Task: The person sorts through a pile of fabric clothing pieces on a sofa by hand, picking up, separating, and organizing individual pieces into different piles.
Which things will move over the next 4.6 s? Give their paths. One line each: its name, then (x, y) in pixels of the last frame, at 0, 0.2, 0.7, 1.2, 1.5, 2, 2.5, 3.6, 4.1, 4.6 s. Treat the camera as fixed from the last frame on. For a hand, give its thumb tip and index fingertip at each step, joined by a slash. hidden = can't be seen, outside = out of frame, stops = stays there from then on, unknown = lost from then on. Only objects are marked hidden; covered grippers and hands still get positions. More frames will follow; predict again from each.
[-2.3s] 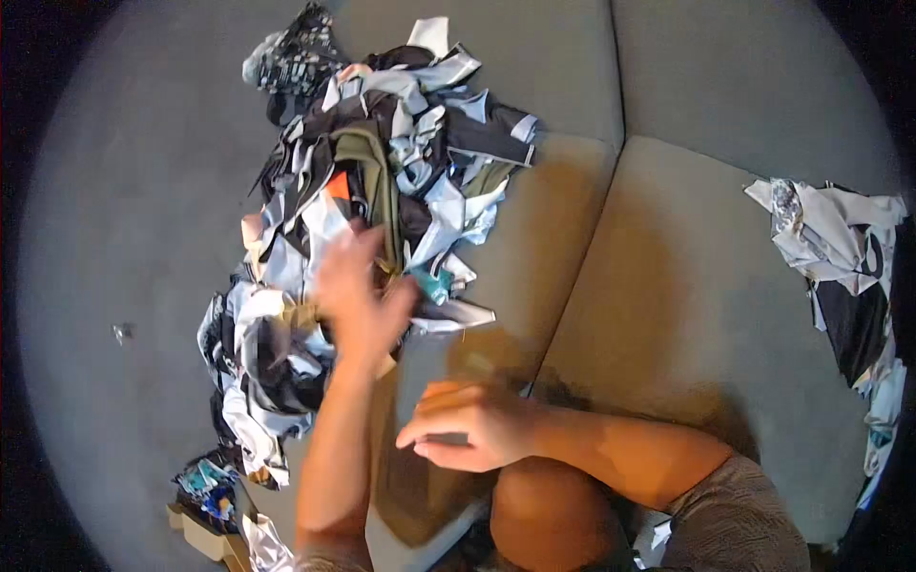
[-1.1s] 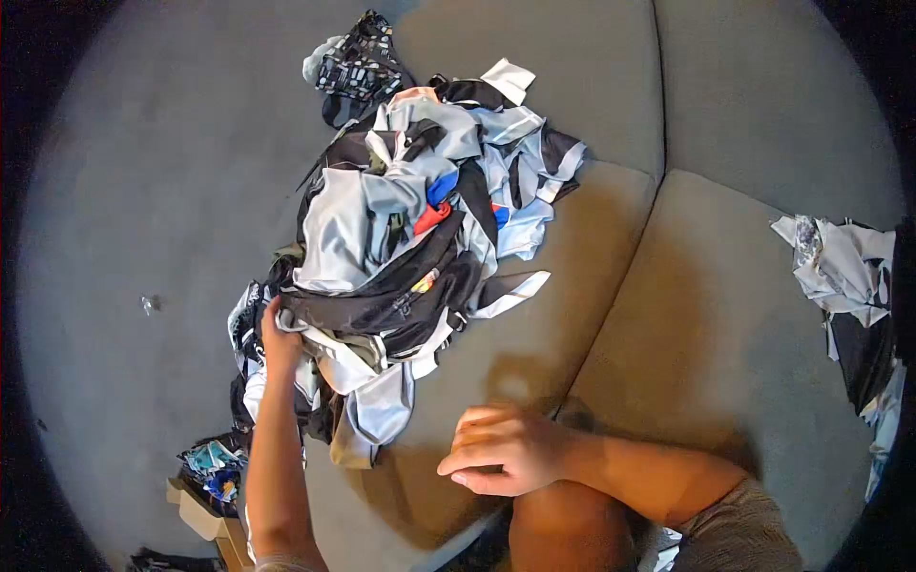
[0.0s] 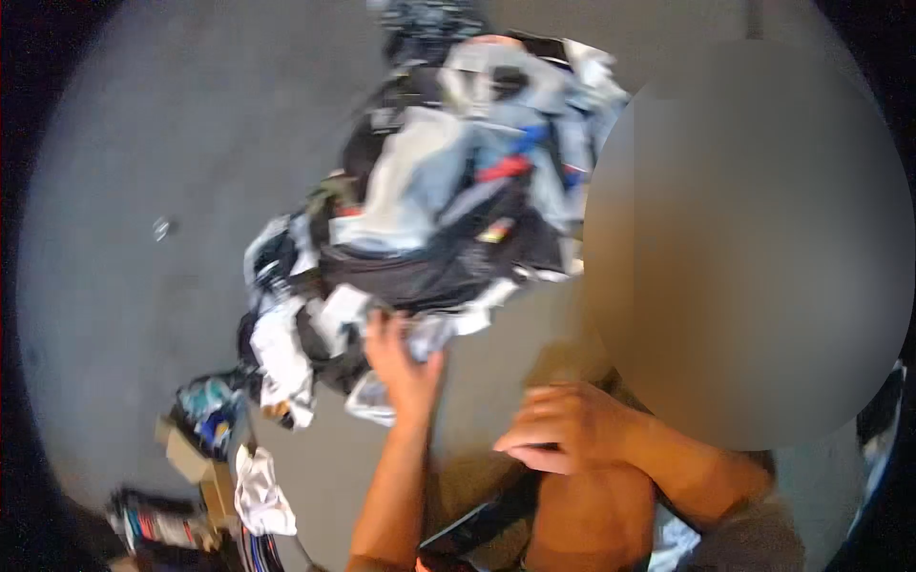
heap of black, white and pale blue fabric scraps: (444, 207) (277, 337) (481, 241) (412, 238) (478, 184) (492, 153) (456, 206) (451, 171) (492, 181) (490, 215)
long black and gray fabric piece: hidden hidden hidden hidden hidden hidden hidden hidden (505, 5) (636, 140)
yellow, red and blue sun-print fabric piece: hidden hidden hidden hidden hidden hidden hidden hidden (585, 41) (685, 212)
left hand: (437, 346)/(405, 319) (439, 354)/(404, 317) (456, 419)/(442, 405) (423, 370)/(386, 342) (455, 273)/(451, 252) (621, 143)/(639, 127) (383, 129)/(379, 131) (576, 125)/(580, 111) outside (587, 57)/(589, 45)
right hand: (523, 446)/(508, 444) (529, 443)/(519, 445) (534, 416)/(524, 415) (504, 452)/(488, 446) (526, 444)/(510, 442) (548, 424)/(532, 416) (559, 429)/(547, 418) (561, 421)/(545, 406) (554, 428)/(534, 416) (542, 435)/(523, 426)

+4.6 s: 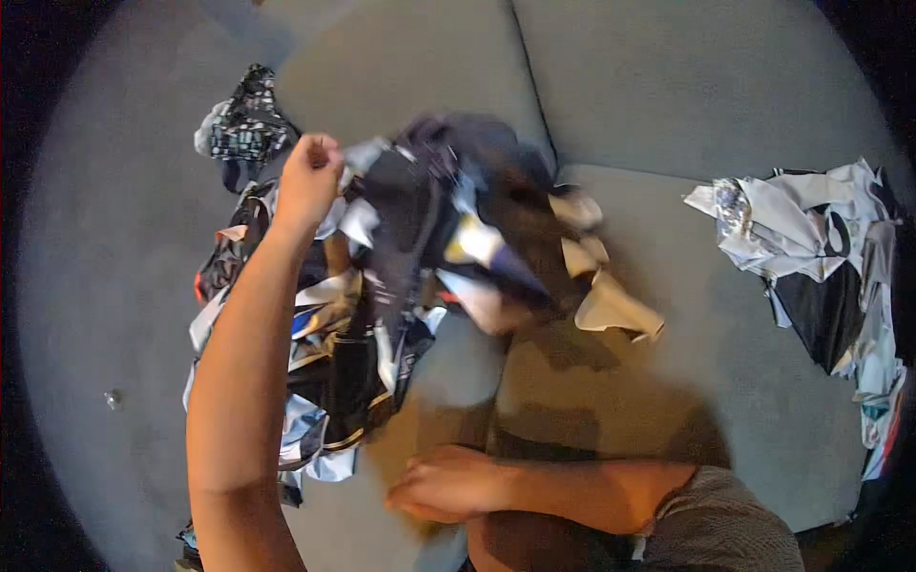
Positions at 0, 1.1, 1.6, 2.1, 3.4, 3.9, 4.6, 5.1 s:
long black and gray fabric piece: (415, 207) (340, 207) (254, 316) (336, 353) (249, 351) (372, 350) (436, 378) (389, 373)
yellow, red and blue sun-print fabric piece: (487, 255) (485, 293) (485, 293) (485, 293) (485, 293) (485, 293) (482, 243) (244, 159)
left hand: (336, 155)/(337, 140) (153, 168)/(171, 166) (49, 268)/(54, 261) (323, 305)/(314, 287) (72, 313)/(79, 299) (444, 478)/(469, 397) (448, 244)/(461, 220) (236, 159)/(245, 169)
right hand: (417, 506)/(400, 502) (419, 508)/(404, 504) (419, 508)/(403, 503) (424, 509)/(409, 502) (416, 508)/(378, 495) (376, 466)/(378, 395) (443, 469)/(441, 442) (412, 479)/(396, 444)

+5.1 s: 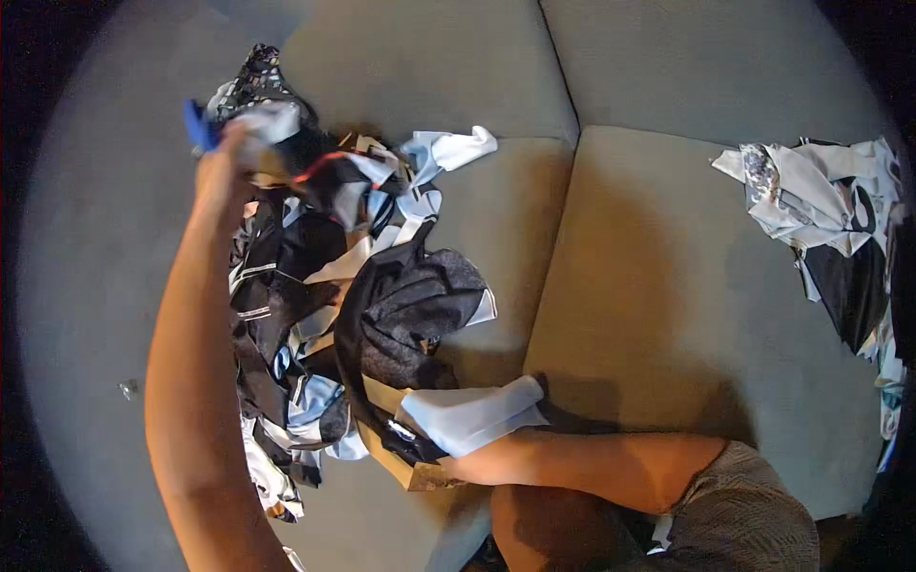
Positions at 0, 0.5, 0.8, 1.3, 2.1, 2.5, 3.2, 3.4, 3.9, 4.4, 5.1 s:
heap of black, white and pale blue fabric scraps: (315, 293) (315, 293) (315, 293) (315, 293) (315, 293) (315, 293) (315, 293) (315, 293) (315, 293) (299, 309) (328, 322)
long black and gray fabric piece: (408, 343) (511, 262) (607, 221) (587, 233) (534, 195) (511, 181) stops
yellow, red and blue sun-print fabric piece: (250, 132) (463, 227) stops
left hand: (241, 131)/(251, 141) (420, 459)/(398, 428) (389, 528)/(370, 513) (369, 538)/(354, 529) (364, 547)/(354, 542) (351, 550)/(343, 546) (302, 510)/(284, 516) (295, 496)/(281, 500) (295, 449)/(253, 443) (141, 329)/(133, 314) (392, 404)/(349, 380)
right hand: (432, 457)/(416, 419) (652, 212)/(621, 190) (782, 204)/(772, 146) (584, 245)/(605, 221) (297, 345)/(272, 311) (417, 379)/(380, 349) (412, 362)/(409, 311) (405, 374)/(395, 331) (405, 378)/(394, 349) (425, 369)/(413, 352) (416, 388)/(399, 372)

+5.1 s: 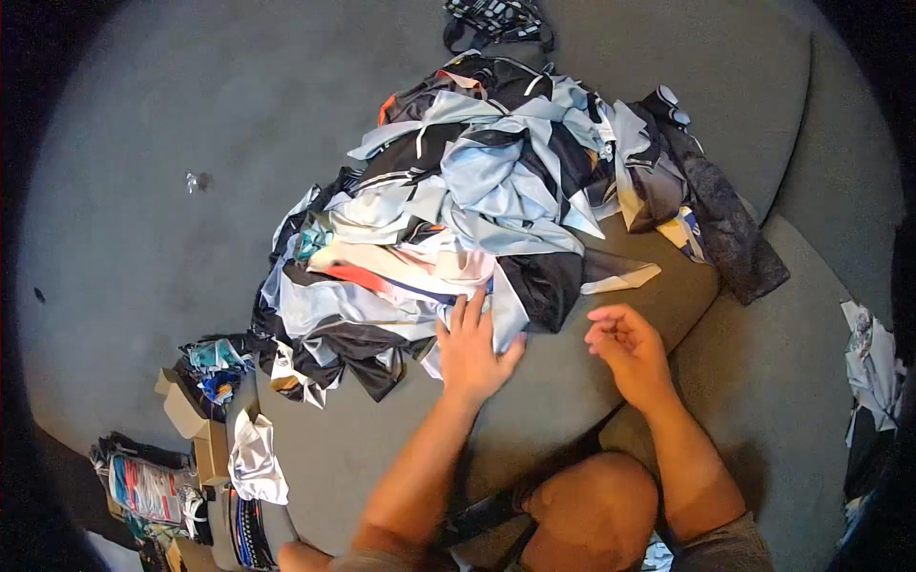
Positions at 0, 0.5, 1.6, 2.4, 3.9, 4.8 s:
heap of black, white and pale blue fabric scraps: (458, 229) (451, 208) (456, 203) (509, 246) (639, 274) (670, 274)
orange and peach fabric strip: hidden hidden hidden (478, 217) (712, 395) (712, 395)
left hand: (518, 343)/(491, 297) (507, 209)/(532, 178) (507, 226)/(502, 179) (731, 398)/(760, 356) (645, 190)/(647, 189) (592, 169)/(578, 146)
right hand: (598, 341)/(591, 318) (596, 343)/(588, 324) (559, 380)/(548, 370) (537, 423)/(523, 410) (536, 411)/(522, 393) (538, 406)/(526, 394)

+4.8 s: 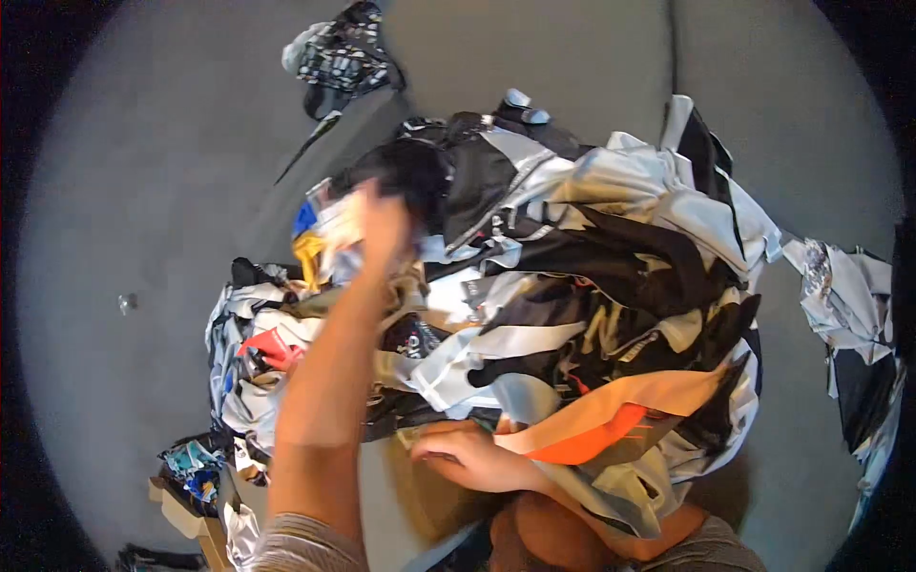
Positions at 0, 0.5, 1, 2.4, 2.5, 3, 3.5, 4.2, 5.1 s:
heap of black, white and pale blue fabric scraps: (551, 293) (435, 344) stops
golden yellow and red fabric piece: (312, 250) (315, 256) (576, 253) (575, 282) stops
navy and pale blue fabric piece: hidden hidden (350, 255) (195, 210) (231, 263) (290, 328) (287, 306) hidden hidden
long pale blue-gray fabric piece: hidden hidden hidden (381, 373) (381, 373) (383, 360) (384, 350) (347, 334) (310, 361)
left hand: (445, 208)/(431, 188) (343, 232)/(326, 223) (593, 216)/(594, 241) (165, 213)/(166, 215) (193, 263)/(192, 259) (390, 391)/(413, 323) (251, 342)/(246, 325) (189, 267)/(182, 255) (287, 327)/(296, 309)
right hand: (433, 463)/(415, 457) (430, 462)/(403, 449) (449, 467)/(421, 457) (434, 464)/(415, 462) (435, 467)/(417, 464) (432, 458)/(413, 457) (460, 458)/(434, 448) (439, 493)/(415, 481) outside

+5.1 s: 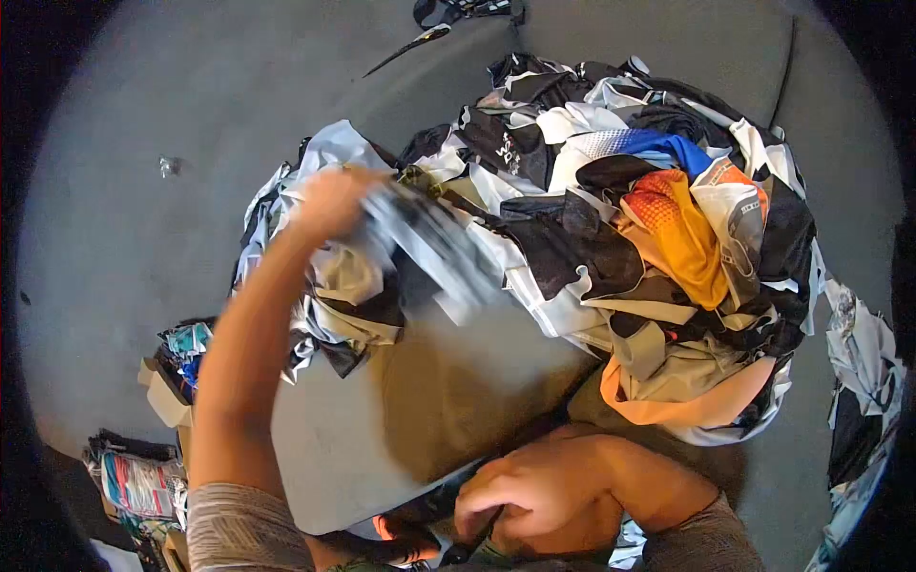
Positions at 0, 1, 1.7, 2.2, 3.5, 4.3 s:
heap of black, white and pale blue fabric scraps: (601, 243) (601, 243) (601, 243) (601, 243) (610, 285) (607, 239)
orange and peach fabric strip: (687, 405) (687, 405) (687, 405) (687, 405) (608, 413) hidden
golden yellow and red fabric piece: (676, 236) (676, 236) (676, 236) (676, 236) (562, 214) (532, 139)
long pale blue-gray fabric piece: (401, 236) (324, 224) (324, 224) (324, 224) (324, 224) hidden
left hand: (367, 204)/(380, 189) (616, 279)/(628, 249) unknown
right hand: (504, 535)/(468, 529) (512, 488)/(484, 480) (499, 468)/(486, 468) (498, 465)/(491, 468) (525, 537)/(498, 544) (525, 417)/(507, 418)

